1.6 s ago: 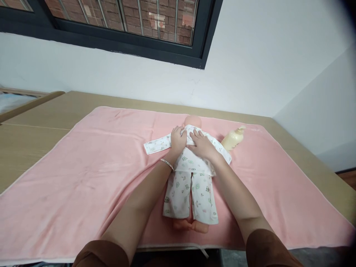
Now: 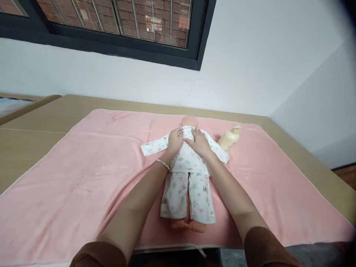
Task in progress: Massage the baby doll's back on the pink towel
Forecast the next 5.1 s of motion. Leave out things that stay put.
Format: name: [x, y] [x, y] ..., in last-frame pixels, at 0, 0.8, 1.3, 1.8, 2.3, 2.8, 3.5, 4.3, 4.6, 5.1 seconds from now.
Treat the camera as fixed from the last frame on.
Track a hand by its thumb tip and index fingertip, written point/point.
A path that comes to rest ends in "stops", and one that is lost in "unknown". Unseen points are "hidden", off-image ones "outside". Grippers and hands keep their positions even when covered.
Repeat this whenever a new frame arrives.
right hand: [185, 139]/[191, 129] [194, 135]/[193, 133] [193, 136]/[194, 138] [193, 136]/[192, 136] [193, 136]/[190, 134] [193, 136]/[190, 130] [193, 136]/[194, 131] [194, 136]/[194, 133] [193, 136]/[194, 131] [194, 137]/[193, 139]

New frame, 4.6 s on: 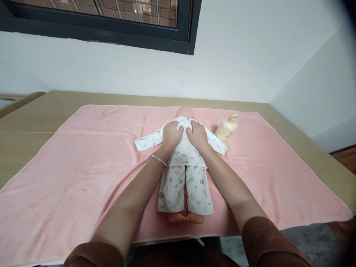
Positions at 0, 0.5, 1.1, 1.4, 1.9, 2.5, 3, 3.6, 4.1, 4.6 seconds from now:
left hand: [181, 126]/[180, 123] [179, 126]/[179, 128] [181, 125]/[180, 127] [182, 125]/[183, 124] [180, 125]/[180, 125] [178, 126]/[178, 131] [178, 126]/[180, 127] stops
right hand: [189, 128]/[190, 122] [189, 129]/[189, 131] [189, 128]/[190, 130] [189, 128]/[188, 122] [189, 128]/[189, 124] [190, 129]/[189, 132] [190, 128]/[189, 124] [190, 128]/[189, 126] [190, 127]/[190, 122] [190, 127]/[190, 121]

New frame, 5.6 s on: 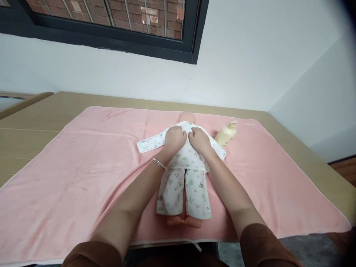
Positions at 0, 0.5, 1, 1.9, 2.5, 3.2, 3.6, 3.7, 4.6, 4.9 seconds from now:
left hand: [182, 131]/[182, 132] [183, 132]/[182, 134] [184, 133]/[182, 135] [182, 129]/[182, 127] [182, 130]/[183, 127] [181, 131]/[181, 124] stops
right hand: [192, 133]/[190, 133] [189, 134]/[190, 133] [188, 135]/[188, 135] [192, 132]/[191, 128] [192, 133]/[191, 125] [192, 132]/[193, 123] [187, 133]/[187, 123] [187, 134]/[187, 124] [183, 136]/[181, 128] [187, 142]/[185, 131]

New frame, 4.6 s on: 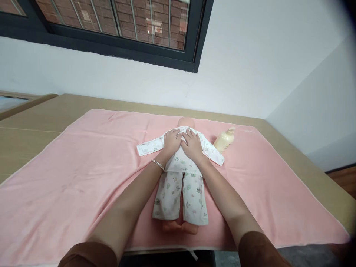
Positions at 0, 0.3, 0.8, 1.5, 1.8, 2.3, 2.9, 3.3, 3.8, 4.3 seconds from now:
left hand: [179, 134]/[181, 131] [182, 134]/[182, 128] [213, 126]/[221, 131] [203, 127]/[217, 128] [181, 117]/[200, 120] [201, 128]/[210, 123] unknown
right hand: [182, 140]/[181, 133] [186, 147]/[184, 136] [232, 132]/[228, 122] [205, 128]/[206, 118] [182, 139]/[185, 120] [190, 149]/[199, 119] [175, 177]/[184, 134] [184, 179]/[187, 133] [164, 192]/[165, 148] [190, 150]/[180, 127]

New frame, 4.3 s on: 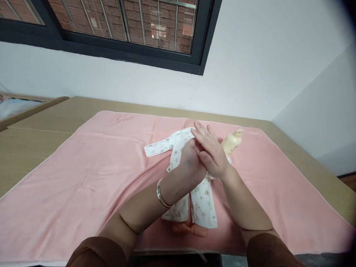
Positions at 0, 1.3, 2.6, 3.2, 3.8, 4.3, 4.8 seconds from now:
left hand: [206, 137]/[215, 136] [181, 131]/[187, 133] [185, 135]/[188, 137] [188, 136]/[187, 134] [189, 138]/[188, 137] stops
right hand: [202, 151]/[192, 128] [189, 142]/[187, 137] [199, 139]/[194, 138] [198, 139]/[198, 138] stops

